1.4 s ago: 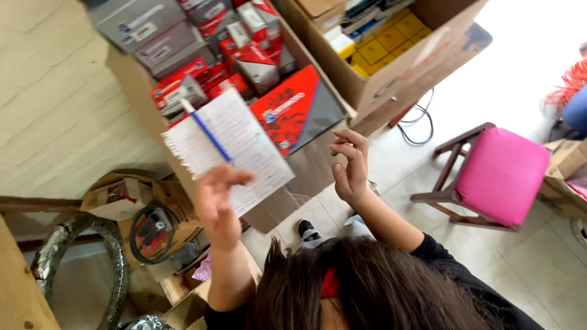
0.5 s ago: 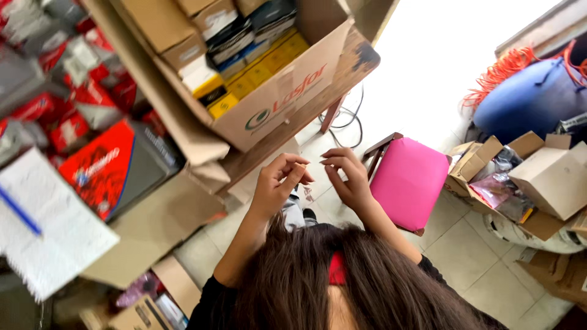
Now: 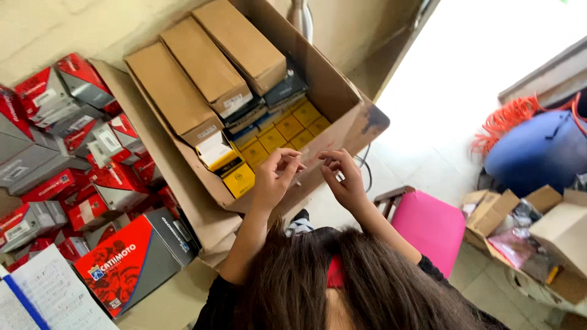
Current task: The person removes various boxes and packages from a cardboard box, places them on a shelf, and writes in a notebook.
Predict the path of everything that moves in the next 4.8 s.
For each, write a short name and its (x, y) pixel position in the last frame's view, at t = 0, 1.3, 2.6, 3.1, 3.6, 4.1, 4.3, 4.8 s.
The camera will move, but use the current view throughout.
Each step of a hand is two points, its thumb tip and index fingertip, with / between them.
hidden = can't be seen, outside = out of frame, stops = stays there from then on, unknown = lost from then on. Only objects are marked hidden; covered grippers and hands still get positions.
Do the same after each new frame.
long brown cardboard box: (240, 44) (246, 33) outside outside outside outside outside outside
left hand: (299, 161)/(300, 157) (230, 128)/(231, 128) outside outside outside outside outside outside
right hand: (322, 167)/(321, 155) (266, 42)/(275, 55) outside/(246, 326) outside outside outside outside outside

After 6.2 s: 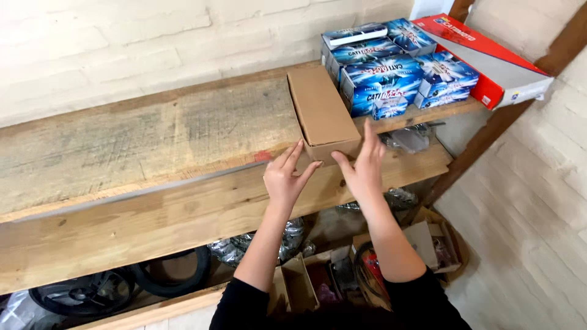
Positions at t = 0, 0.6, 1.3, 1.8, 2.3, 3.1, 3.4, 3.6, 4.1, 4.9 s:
long brown cardboard box: (323, 111) (315, 88) (323, 96) stops
left hand: (320, 164)/(303, 140) (317, 136)/(302, 110) (325, 168)/(320, 144) outside/(318, 317) outside unknown
right hand: (334, 151)/(364, 121) (315, 125)/(316, 109) (316, 159)/(324, 134) (264, 281)/(288, 254) outside unknown

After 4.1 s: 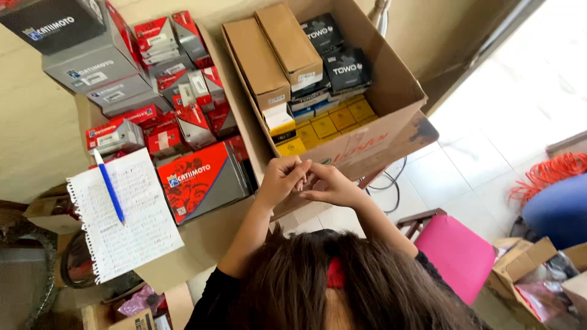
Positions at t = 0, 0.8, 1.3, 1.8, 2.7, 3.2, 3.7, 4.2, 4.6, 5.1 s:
long brown cardboard box with white tape: (289, 46) (295, 33) (295, 25) (281, 17) outside outside outside outside outside outside
left hand: (310, 165)/(305, 182) (309, 103)/(308, 112) (302, 102)/(300, 106) (296, 145)/(299, 147) outside outside outside outside outside outside
right hand: (301, 193)/(302, 176) (318, 41)/(323, 69) (321, 33)/(313, 50) (328, 47)/(311, 43) outside outside outside outside outside outside

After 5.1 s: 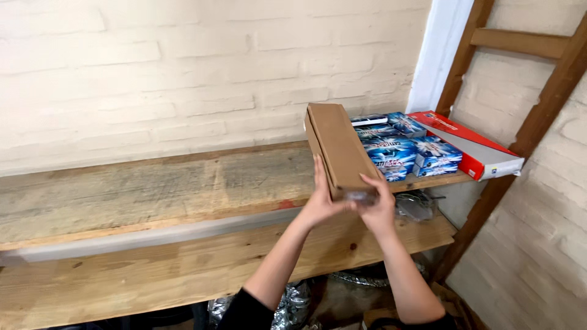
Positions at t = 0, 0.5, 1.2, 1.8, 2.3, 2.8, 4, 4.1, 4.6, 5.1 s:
long brown cardboard box with white tape: (339, 151) (338, 138) (334, 133) (333, 134) (333, 143) stops
left hand: (356, 208)/(318, 155) (340, 154)/(322, 136) (340, 161)/(317, 137) (336, 165)/(318, 143) (334, 208)/(317, 180) outside unknown
right hand: (348, 201)/(363, 179) (343, 168)/(353, 147) (339, 160)/(350, 138) (338, 160)/(349, 139) (356, 195)/(363, 189) (347, 306)/(335, 314) unknown

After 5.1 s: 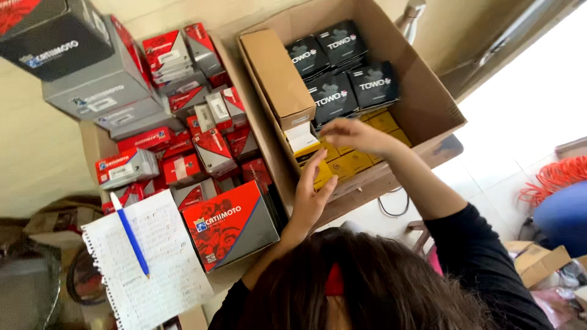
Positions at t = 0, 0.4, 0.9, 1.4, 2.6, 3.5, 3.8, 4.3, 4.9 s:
long brown cardboard box with barcode: (277, 78) (280, 74) (285, 74) (305, 95) outside outside outside outside hidden
left hand: (334, 176)/(324, 151) (339, 167)/(316, 141) (332, 157)/(317, 145) (342, 195)/(323, 184) outside outside outside outside outside
right hand: (324, 143)/(318, 135) (306, 98)/(311, 99) (301, 96)/(308, 101) (334, 116)/(319, 119) outside outside outside outside unknown

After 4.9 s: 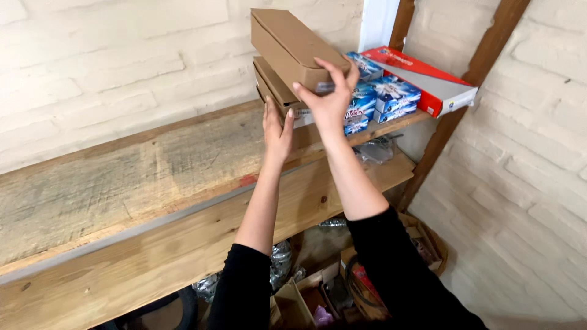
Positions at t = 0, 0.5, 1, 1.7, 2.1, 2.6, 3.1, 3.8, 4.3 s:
long brown cardboard box with white tape: (283, 96) (283, 96) (283, 96) (296, 100) (296, 108) stops
long brown cardboard box with barcode: (299, 51) (293, 57) (290, 55) (289, 69) (289, 69) (289, 69) (289, 69) (289, 69) hidden
left hand: (292, 113)/(270, 97) (290, 119)/(272, 105) (293, 121)/(277, 105) (301, 127)/(273, 108) (298, 128)/(280, 107) (295, 131)/(281, 111) (293, 133)/(272, 112) outside outside
right hand: (295, 88)/(318, 63) (283, 78)/(299, 58) (280, 81)/(297, 60) (292, 115)/(337, 77) (302, 119)/(331, 91) (314, 118)/(327, 97) (318, 127)/(330, 107) (301, 314)/(291, 286) outside

